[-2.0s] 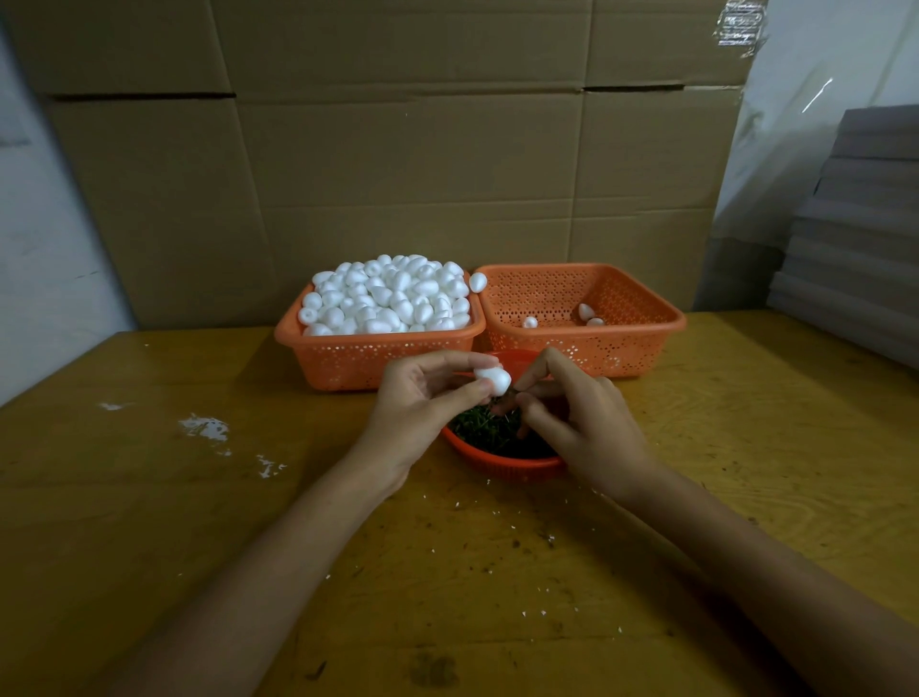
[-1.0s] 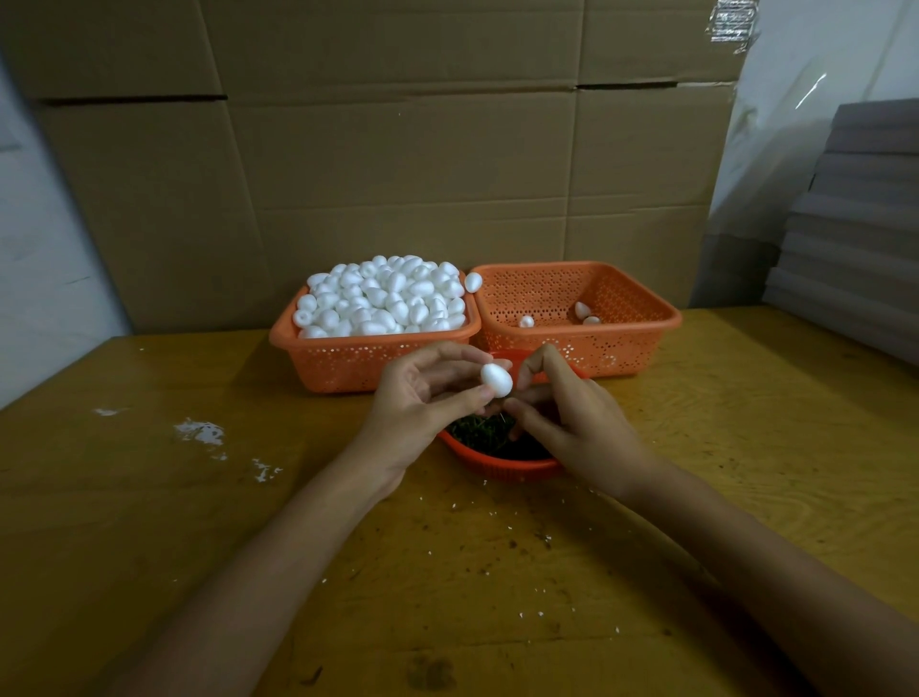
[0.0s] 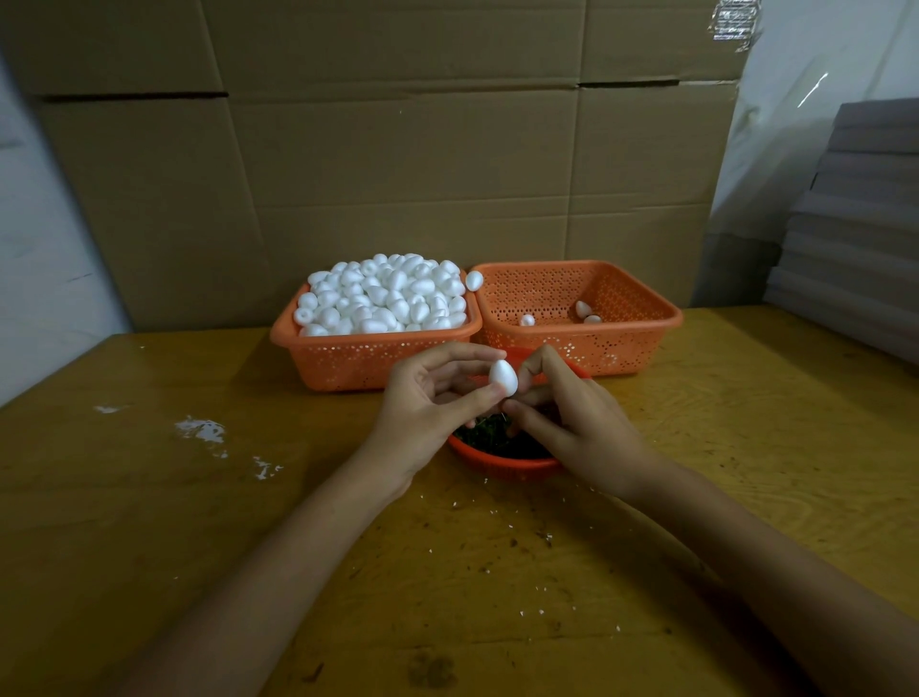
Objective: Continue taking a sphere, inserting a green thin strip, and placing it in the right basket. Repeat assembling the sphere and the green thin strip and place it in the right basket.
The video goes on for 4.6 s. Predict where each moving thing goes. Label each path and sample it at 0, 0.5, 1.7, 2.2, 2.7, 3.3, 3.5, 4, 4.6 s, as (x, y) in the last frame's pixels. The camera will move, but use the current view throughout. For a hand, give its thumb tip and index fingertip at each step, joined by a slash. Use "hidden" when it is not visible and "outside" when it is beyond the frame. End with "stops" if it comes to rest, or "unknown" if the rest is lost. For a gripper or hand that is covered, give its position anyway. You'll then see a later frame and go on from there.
white foam egg with green stem: (504, 378) (513, 390) (627, 301) (620, 308) hidden hidden hidden hidden hidden
left hand: (505, 387)/(502, 354) (517, 406)/(507, 357) (535, 430)/(528, 447) (538, 427)/(531, 449) (537, 428)/(530, 449) (537, 429)/(530, 444) (537, 429)/(528, 445) (518, 389)/(514, 409) (469, 288)/(467, 291)
right hand: (507, 407)/(520, 392) (512, 408)/(523, 393) (625, 323)/(637, 326) (634, 316)/(636, 314) (621, 312)/(637, 295) (525, 401)/(529, 437) (524, 402)/(526, 432) (522, 406)/(517, 425) (518, 412)/(512, 421)

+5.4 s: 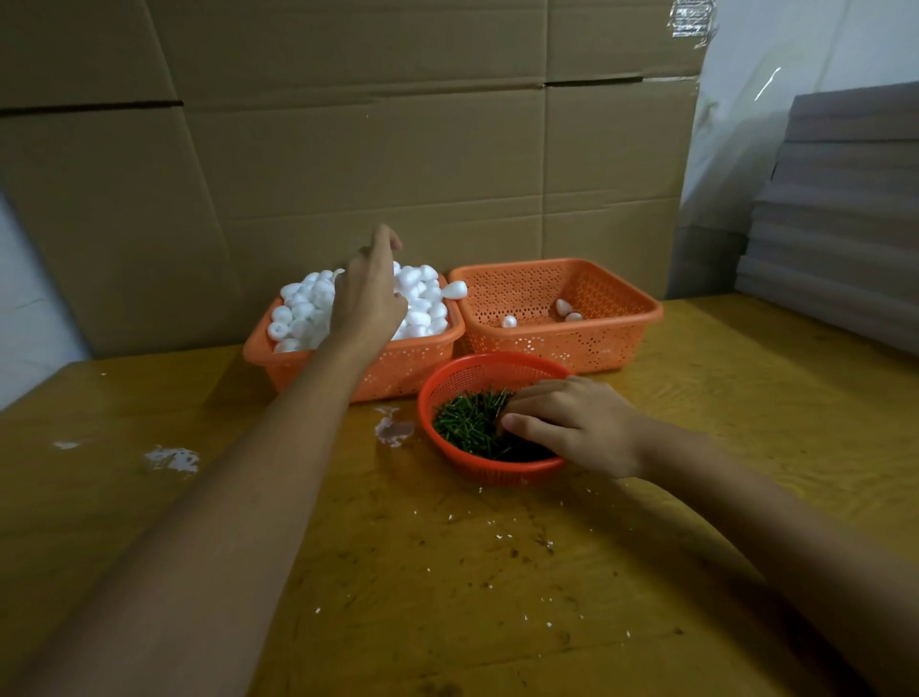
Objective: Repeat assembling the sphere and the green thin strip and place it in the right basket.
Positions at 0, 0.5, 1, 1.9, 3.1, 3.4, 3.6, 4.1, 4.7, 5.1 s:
white foam egg: hidden (421, 285) (509, 382) (505, 382) (510, 399) (510, 400) (511, 399) (515, 399) stops
left hand: (389, 288)/(393, 252) (427, 289)/(417, 268) (516, 391)/(507, 368) (510, 388)/(501, 369) (516, 423)/(514, 382) (517, 422)/(515, 381) (518, 420)/(518, 382) (522, 416)/(522, 386) (524, 413)/(524, 382) (523, 405)/(521, 375)
right hand: (508, 418)/(503, 426) (507, 417)/(502, 426) (504, 419)/(504, 430) (505, 421)/(500, 426) (513, 405)/(504, 403) (509, 399)/(510, 400) (509, 406)/(507, 401) (511, 427)/(500, 404) stops

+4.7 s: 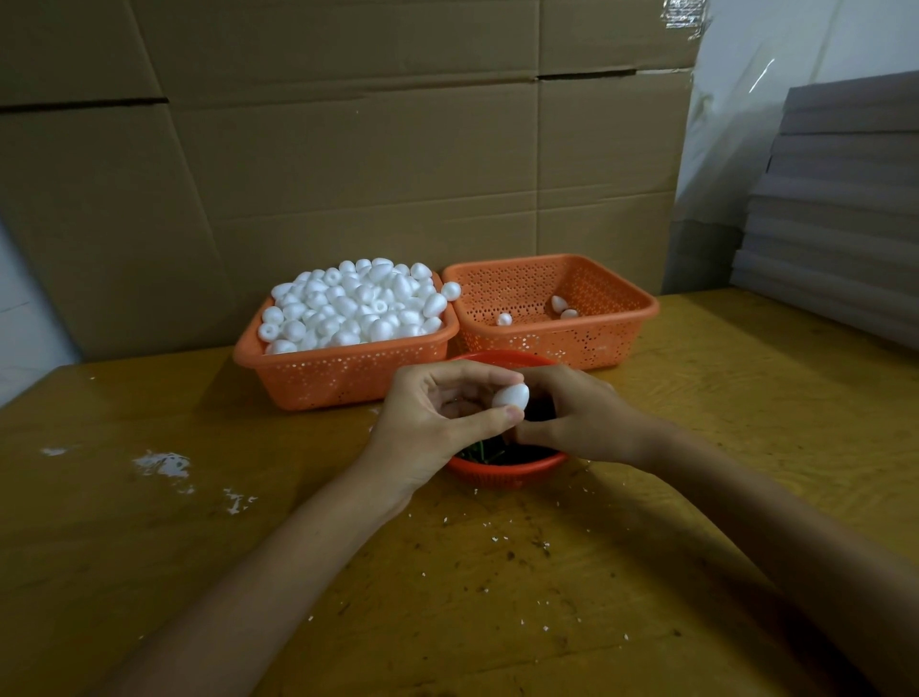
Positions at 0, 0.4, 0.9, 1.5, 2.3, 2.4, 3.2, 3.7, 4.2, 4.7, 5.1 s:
white foam egg: (513, 397) (512, 394) (503, 388) (498, 388) (474, 362) (476, 362) (478, 362) (476, 359) (478, 363) stops
thin green strip: hidden hidden hidden hidden (502, 365) (502, 368) (501, 363) (491, 367) (491, 373) (486, 392) (483, 392)
left hand: (519, 413)/(518, 382) (517, 406)/(516, 375) (509, 399)/(505, 369) (502, 396)/(496, 372) (474, 367)/(473, 347) (477, 366)/(476, 347) (472, 370)/(470, 348) (462, 359)/(473, 333) (465, 358)/(480, 332) (478, 365)/(478, 336) (475, 367)/(480, 343)
right hand: (506, 427)/(489, 399) (508, 429)/(493, 401) (507, 430)/(501, 415) (500, 431)/(491, 420) (519, 364)/(515, 362) (515, 368)/(511, 366) (515, 370)/(505, 359) (510, 369)/(506, 361) (506, 373)/(504, 365) (493, 397)/(504, 389) (489, 400)/(499, 390)

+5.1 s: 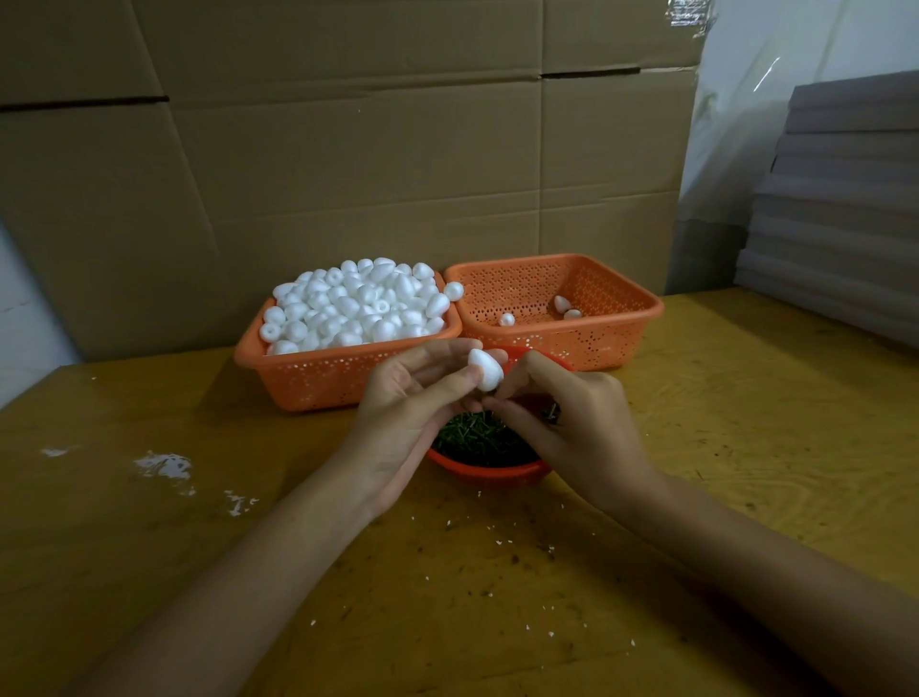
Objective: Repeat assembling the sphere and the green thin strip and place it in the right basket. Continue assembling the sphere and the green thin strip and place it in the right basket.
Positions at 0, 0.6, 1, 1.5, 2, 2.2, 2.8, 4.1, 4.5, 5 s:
white foam egg: (485, 369) (487, 377) (496, 385) (484, 369) (542, 303) (553, 289) (557, 305) hidden hidden hidden
thin green strip: (487, 394) (487, 397) (509, 371) (535, 340) (559, 312) hidden hidden hidden hidden hidden
left hand: (480, 368)/(484, 344) (482, 385)/(489, 356) (491, 396)/(502, 360) (478, 370)/(481, 343) (523, 442)/(512, 429) (529, 451)/(512, 437) (525, 441)/(509, 440) (424, 328)/(411, 301) (385, 316)/(387, 334) (397, 312)/(393, 320)
right hand: (493, 401)/(504, 391) (498, 394)/(508, 388) (503, 394)/(528, 395) (491, 401)/(522, 395) (550, 322)/(567, 307) (559, 298)/(573, 293) (558, 298)/(578, 308) (487, 434)/(474, 420) stops

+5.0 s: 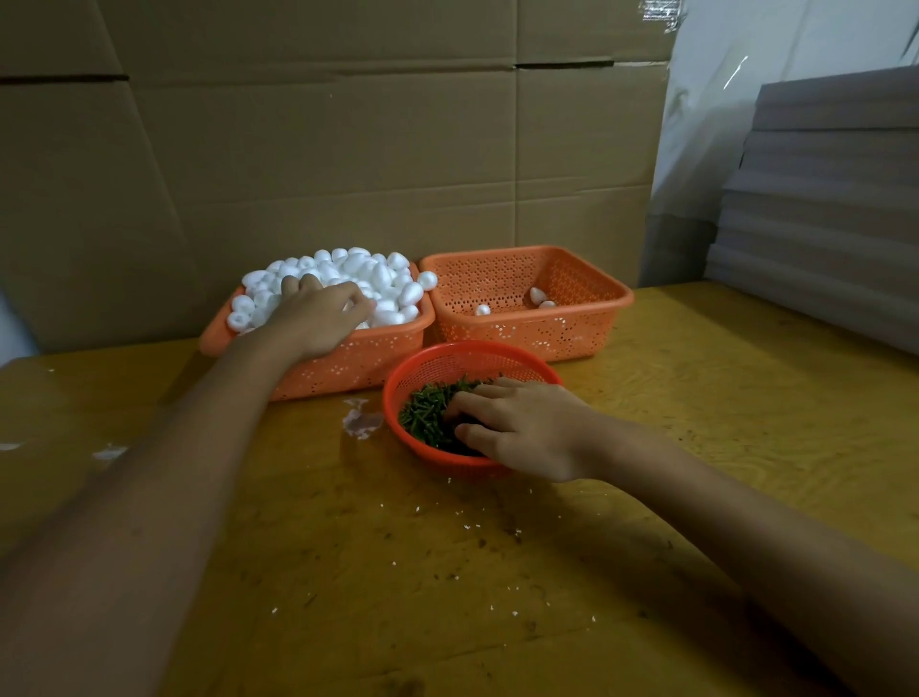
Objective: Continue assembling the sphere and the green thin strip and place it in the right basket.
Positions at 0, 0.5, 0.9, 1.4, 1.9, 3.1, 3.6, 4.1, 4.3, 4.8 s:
white foam egg: hidden hidden hidden (346, 271) (473, 343) (478, 351) (480, 357) stops
left hand: (369, 300)/(365, 309) (311, 290)/(342, 275) (335, 295)/(329, 266) (357, 262)/(337, 246) (463, 333)/(484, 325) (473, 347)/(488, 339) (474, 355)/(488, 350) (468, 355)/(476, 331) (466, 348)/(475, 340) (470, 362)/(481, 353)

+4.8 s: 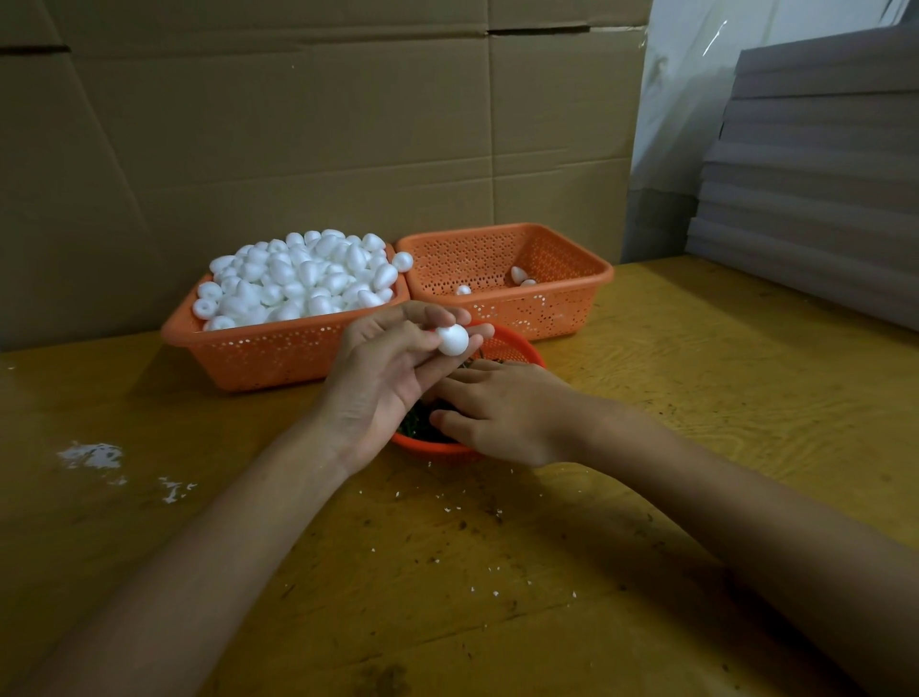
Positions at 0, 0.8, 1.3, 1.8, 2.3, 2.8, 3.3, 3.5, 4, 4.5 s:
white foam egg: (452, 341) (475, 352) (484, 353) (482, 343) (473, 335) (455, 322) (451, 329) (448, 327) (442, 320) (423, 310)
left hand: (444, 342)/(455, 332) (484, 371)/(475, 330) (504, 361)/(477, 340) (490, 368)/(478, 332) (481, 354)/(471, 324) (454, 338)/(453, 315) (451, 347)/(445, 323) (449, 343)/(451, 307) (432, 329)/(442, 304) (414, 308)/(429, 282)
right hand: (434, 410)/(430, 393) (437, 409)/(441, 404) (435, 408)/(428, 396) (436, 409)/(428, 397) (436, 408)/(434, 396) (435, 408)/(431, 396) (435, 410)/(431, 396) (436, 415)/(439, 403) (437, 419)/(436, 408) (452, 403)/(442, 379)

